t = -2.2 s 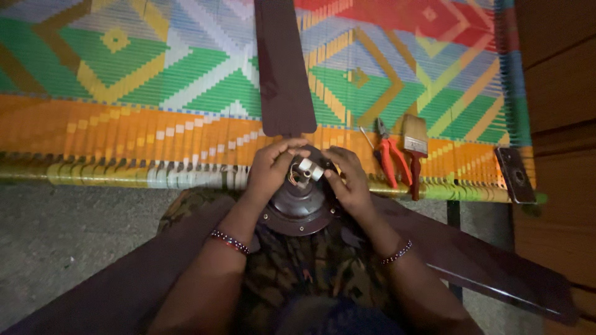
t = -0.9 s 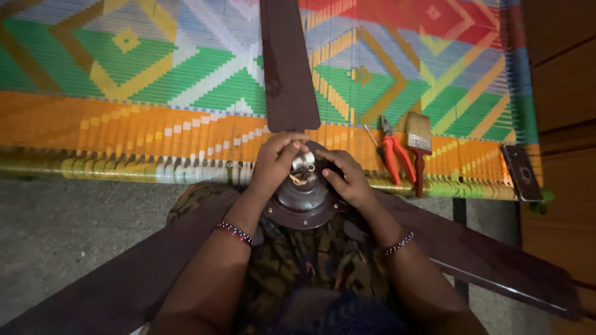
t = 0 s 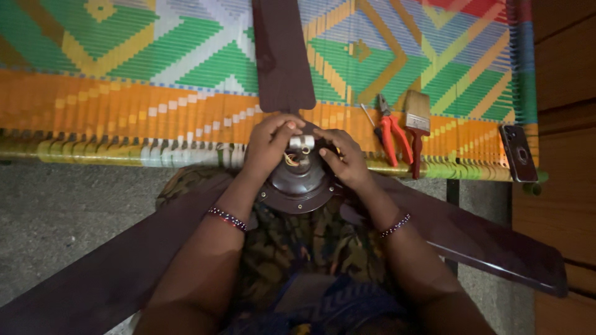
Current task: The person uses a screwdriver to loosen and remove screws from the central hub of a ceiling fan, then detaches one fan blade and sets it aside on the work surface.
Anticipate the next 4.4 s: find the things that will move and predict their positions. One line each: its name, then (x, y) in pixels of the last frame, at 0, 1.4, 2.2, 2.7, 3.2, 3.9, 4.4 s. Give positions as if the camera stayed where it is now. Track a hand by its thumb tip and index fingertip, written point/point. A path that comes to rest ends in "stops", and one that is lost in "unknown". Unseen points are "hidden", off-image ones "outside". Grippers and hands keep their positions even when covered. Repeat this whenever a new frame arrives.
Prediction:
black-handled screwdriver: (374, 127) (377, 121) (374, 108) (368, 157) (365, 168) (378, 152) (375, 156)
brown three-blade ceiling fan: (298, 170) (300, 168) (297, 166) (293, 164) (298, 163) (297, 152) (295, 151)
left hand: (294, 123)/(300, 125) (296, 125)/(306, 125) (294, 120)/(305, 121) (284, 131)/(289, 120) (287, 152)/(295, 138) (319, 192)/(343, 177) (319, 194)/(341, 180)
right hand: (322, 152)/(316, 131) (382, 130)/(382, 122) (372, 118)/(376, 99) (374, 167)/(368, 144) (358, 169)/(359, 144) (376, 152)/(371, 144) (365, 156)/(373, 143)

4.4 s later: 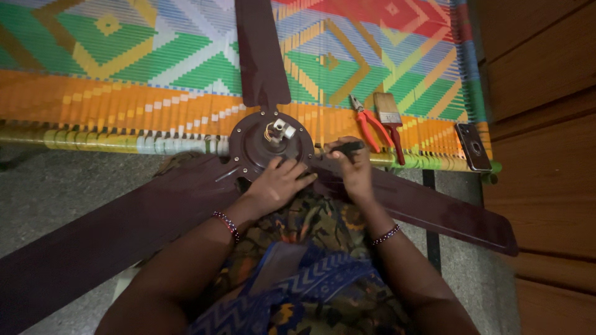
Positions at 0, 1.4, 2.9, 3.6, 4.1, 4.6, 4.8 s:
black-handled screwdriver: (342, 149) (332, 142) (312, 143) (311, 142) (301, 138) (314, 138) (316, 141)
left hand: (294, 188)/(314, 174) (299, 180)/(308, 170) (315, 144)/(316, 130) (306, 148)/(314, 135) (308, 138)/(301, 121) (318, 146)/(325, 117) (324, 142)/(333, 131)
right hand: (335, 153)/(341, 141) (334, 136)/(344, 118) (331, 163)/(328, 152) stops

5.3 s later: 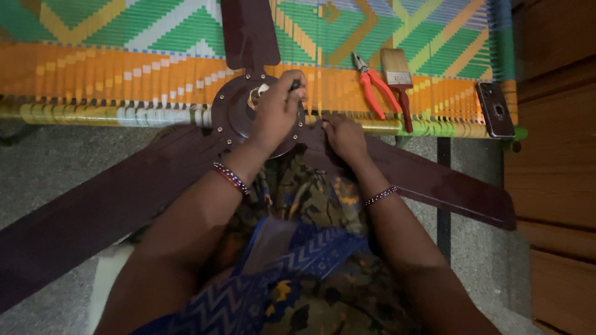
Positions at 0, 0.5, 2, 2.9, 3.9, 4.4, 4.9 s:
black-handled screwdriver: (297, 93) (302, 98) (322, 97) (322, 98) (316, 102) (317, 108) (317, 107)
brown three-blade ceiling fan: (255, 115) (256, 115) (266, 110) (266, 110) (265, 110) (255, 112) (257, 111)
left hand: (304, 89)/(303, 81) (314, 94)/(308, 81) (300, 159)/(320, 142) (301, 166)/(319, 147) (300, 162)/(318, 150) (233, 113)/(240, 104) (220, 105)/(222, 94)
right hand: (325, 124)/(326, 117) (324, 123)/(324, 116) (345, 69)/(330, 79) (350, 59)/(336, 79) (333, 68)/(323, 84) (311, 100)/(320, 83) (318, 106)/(323, 88)

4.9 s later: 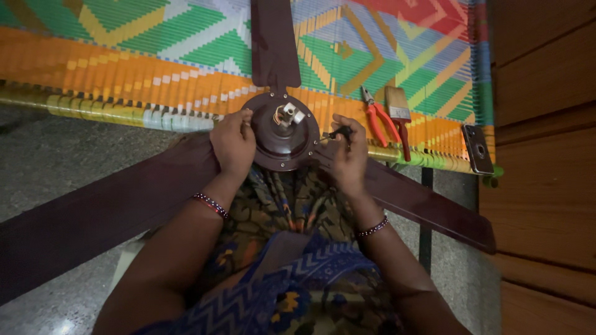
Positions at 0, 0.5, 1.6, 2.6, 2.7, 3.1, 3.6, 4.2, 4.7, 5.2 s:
black-handled screwdriver: (336, 133) (336, 134) (335, 140) (332, 133) (331, 133) (326, 133) (329, 136) (330, 135) (329, 140) (321, 138)
left hand: (244, 122)/(248, 112) (248, 125)/(251, 117) (250, 126)/(253, 116) (252, 129)/(253, 113) (252, 128)/(252, 113) (253, 129)/(253, 112) (289, 132)/(293, 110) (327, 135)/(330, 118) (335, 147)/(339, 137) (339, 147)/(322, 135)
right hand: (338, 133)/(343, 118) (341, 135)/(346, 118) (345, 140)/(341, 127) (344, 124)/(336, 120) (343, 124)/(333, 119) (335, 121)/(326, 122) (321, 139)/(323, 128) (333, 143)/(339, 119) (343, 154)/(345, 146) (341, 149)/(343, 146)

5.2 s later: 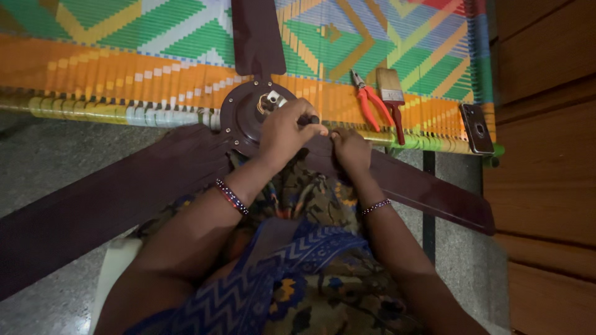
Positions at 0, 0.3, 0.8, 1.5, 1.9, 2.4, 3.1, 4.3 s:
black-handled screwdriver: (309, 122) (296, 119) (295, 118) (299, 120) (299, 119) (306, 120) (311, 122) (299, 122)
left hand: (328, 130)/(310, 119) (317, 117)/(292, 110) (312, 120)/(312, 112) (309, 125)/(301, 115) (312, 127)/(312, 106) (305, 120)/(318, 108) (315, 128)/(313, 115) (303, 123)/(307, 119)
right hand: (334, 134)/(336, 132) (331, 136)/(334, 129) (329, 138)/(333, 130) (327, 140)/(327, 129) (313, 142)/(311, 131) stops

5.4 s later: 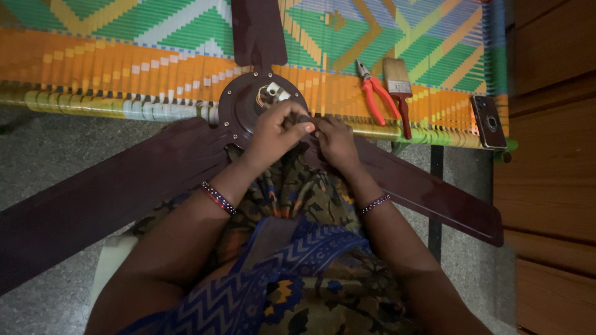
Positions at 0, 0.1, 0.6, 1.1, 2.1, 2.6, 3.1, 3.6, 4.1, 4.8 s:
black-handled screwdriver: (303, 121) (297, 121) (280, 111) (234, 113) (232, 124) (259, 132) (260, 152) (256, 152) (244, 146) (286, 102)
left hand: (311, 126)/(306, 119) (312, 129)/(301, 118) (295, 116)/(295, 113) (199, 92)/(214, 98) (213, 96)/(223, 101) (276, 126)/(269, 119) (304, 164)/(293, 157) (290, 171)/(304, 167) (290, 155)/(293, 142) (299, 101)/(299, 99)
right hand: (316, 135)/(313, 121) (317, 133)/(311, 120) (314, 134)/(312, 119) (298, 133)/(304, 128) (304, 133)/(297, 124) (300, 135)/(304, 131) (299, 135)/(304, 132) (305, 133)/(301, 129) (317, 123)/(316, 118) (330, 123)/(330, 117)

